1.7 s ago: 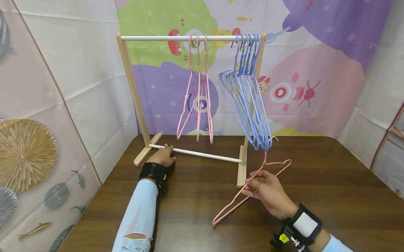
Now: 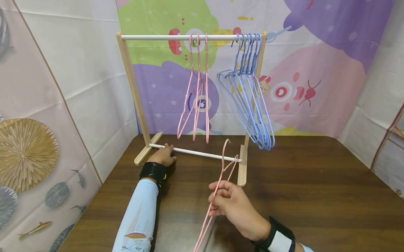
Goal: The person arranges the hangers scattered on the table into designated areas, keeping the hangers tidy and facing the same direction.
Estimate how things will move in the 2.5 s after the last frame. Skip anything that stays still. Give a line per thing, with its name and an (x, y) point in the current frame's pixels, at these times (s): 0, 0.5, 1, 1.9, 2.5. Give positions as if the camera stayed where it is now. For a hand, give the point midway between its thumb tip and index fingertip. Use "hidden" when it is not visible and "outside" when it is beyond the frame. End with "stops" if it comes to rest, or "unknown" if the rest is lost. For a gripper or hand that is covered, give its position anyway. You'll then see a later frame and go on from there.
pink hanger: (215, 193) (220, 175) (225, 151) (225, 91) hidden
right hand: (207, 190) (214, 165) (218, 138) (218, 81) unknown

